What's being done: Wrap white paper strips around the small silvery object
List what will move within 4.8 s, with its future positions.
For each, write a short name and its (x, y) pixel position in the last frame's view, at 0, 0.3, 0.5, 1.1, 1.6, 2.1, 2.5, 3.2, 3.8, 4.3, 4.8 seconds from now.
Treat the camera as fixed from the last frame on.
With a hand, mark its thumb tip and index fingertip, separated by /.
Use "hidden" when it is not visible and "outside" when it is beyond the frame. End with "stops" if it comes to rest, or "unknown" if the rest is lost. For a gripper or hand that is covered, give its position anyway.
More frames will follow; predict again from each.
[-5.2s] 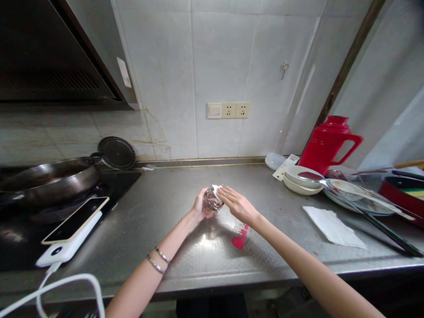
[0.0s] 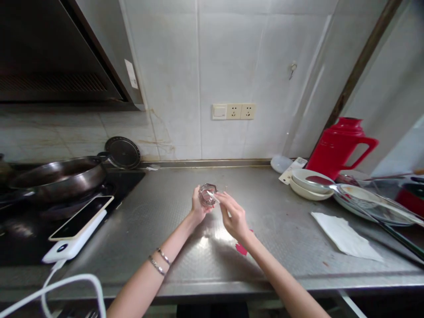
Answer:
small faceted glass cup: hidden (207, 195) (207, 195) (211, 199) (212, 197) (218, 195) (213, 195) (212, 200) (214, 203) (211, 204) (211, 205)
small white paper piece: (213, 196) (228, 181) (231, 192) (227, 204) (224, 196) hidden hidden (225, 185) (217, 188) (210, 192) (210, 193)
right hand: (223, 205)/(213, 196) (237, 180)/(230, 177) (233, 188)/(226, 189) (216, 197)/(220, 204) (217, 193)/(224, 202) (218, 194)/(221, 199) (219, 191)/(219, 193) (225, 186)/(224, 187) (220, 189)/(214, 188) (217, 198)/(208, 195) (217, 200)/(207, 197)

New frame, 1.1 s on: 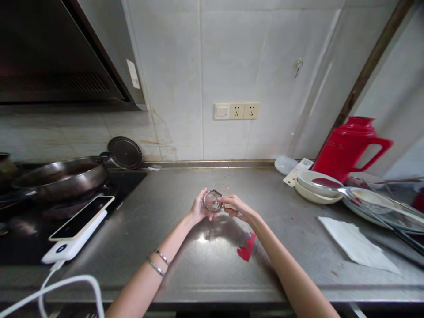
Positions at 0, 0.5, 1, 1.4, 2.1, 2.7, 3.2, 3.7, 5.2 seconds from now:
small white paper piece: (229, 207) (226, 199) hidden hidden (226, 187) (218, 190) (211, 194) stops
left hand: (207, 188)/(215, 196) (206, 187)/(212, 189) (226, 212)/(211, 185) (223, 206)/(212, 189) (220, 217)/(213, 192) (221, 221)/(215, 192) (220, 220)/(214, 194) (221, 220)/(214, 195) (221, 215)/(213, 195)
right hand: (218, 199)/(222, 206) (218, 195)/(225, 205) (219, 197)/(222, 201) (221, 193)/(221, 195) (226, 188)/(225, 188) (221, 191)/(215, 190) (218, 200)/(209, 197) (219, 203)/(208, 200) (219, 204)/(210, 194)

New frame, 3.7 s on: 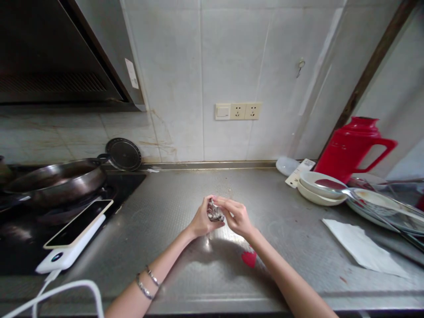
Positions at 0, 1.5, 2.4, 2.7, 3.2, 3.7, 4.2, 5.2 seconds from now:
small white paper piece: (214, 199) (216, 200) (217, 204) (218, 199) (217, 201) (219, 202) (215, 206) (223, 205)
left hand: (224, 225)/(217, 199) (225, 219)/(216, 198) (226, 217)/(219, 201) (226, 217)/(219, 203) (228, 222)/(222, 205) (230, 221)/(223, 207) (227, 220)/(221, 207) (226, 215)/(225, 209)
right hand: (222, 207)/(211, 204) (223, 208)/(214, 198) (225, 218)/(216, 207) (223, 207)/(214, 199) (223, 208)/(214, 201) (225, 208)/(216, 201) (228, 217)/(211, 210) (231, 215)/(221, 206)

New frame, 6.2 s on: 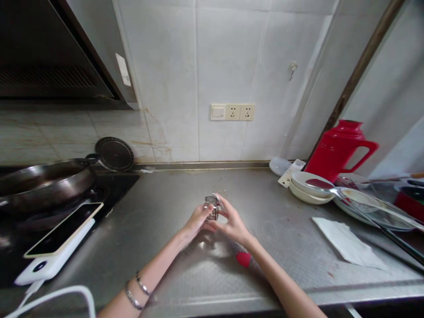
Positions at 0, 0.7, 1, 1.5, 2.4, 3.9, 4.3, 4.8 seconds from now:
small white paper piece: (216, 196) (222, 202) (222, 200) (209, 204) (206, 208) (216, 198) (212, 200) (211, 204)
left hand: (213, 205)/(218, 205) (222, 226)/(212, 198) (220, 228)/(213, 200) (220, 225)/(212, 200) (213, 214)/(207, 198) (221, 219)/(214, 202) (219, 215)/(211, 202) (220, 218)/(215, 206)
right hand: (210, 223)/(214, 195) (224, 200)/(219, 206) (224, 197)/(219, 205) (215, 213)/(206, 205) (213, 221)/(199, 214) (219, 200)/(213, 197) (216, 208)/(209, 201) (218, 212)/(207, 204)

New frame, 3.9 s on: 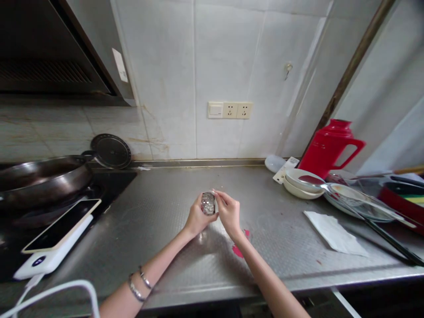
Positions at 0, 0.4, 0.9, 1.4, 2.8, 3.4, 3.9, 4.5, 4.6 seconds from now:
small white paper piece: (214, 193) (209, 195) (209, 199) (203, 203) (209, 203) (218, 199) (213, 191) stops
left hand: (218, 214)/(211, 198) (217, 209)/(209, 198) (217, 212)/(212, 201) (213, 208)/(210, 198) (217, 212)/(213, 202) (217, 209)/(209, 198) (213, 206)/(206, 192) (216, 218)/(204, 186) (215, 214)/(204, 187)
right hand: (216, 195)/(211, 192) (214, 202)/(207, 196) (215, 207)/(204, 198) (212, 211)/(197, 204) (218, 212)/(207, 203) (224, 203)/(218, 199) (209, 200)/(207, 188) (212, 192)/(208, 194) (214, 191)/(208, 195)

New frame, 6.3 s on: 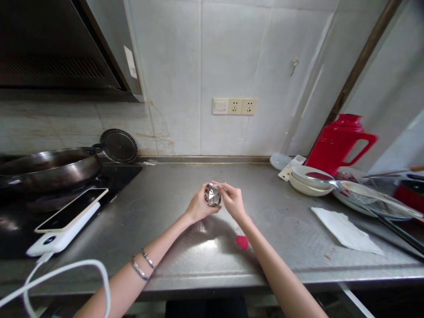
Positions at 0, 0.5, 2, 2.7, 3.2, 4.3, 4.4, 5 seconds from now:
left hand: (220, 207)/(213, 185) (219, 205)/(211, 185) (219, 199)/(212, 187) (221, 200)/(211, 183) (216, 198)/(210, 183) (220, 205)/(209, 183) (220, 205)/(209, 183) (222, 209)/(214, 188)
right hand: (219, 187)/(211, 185) (218, 189)/(210, 185) (219, 192)/(210, 187) (226, 180)/(220, 182) (213, 194)/(211, 178) (221, 181)/(214, 181) (217, 182)/(209, 182) (217, 188)/(209, 187)

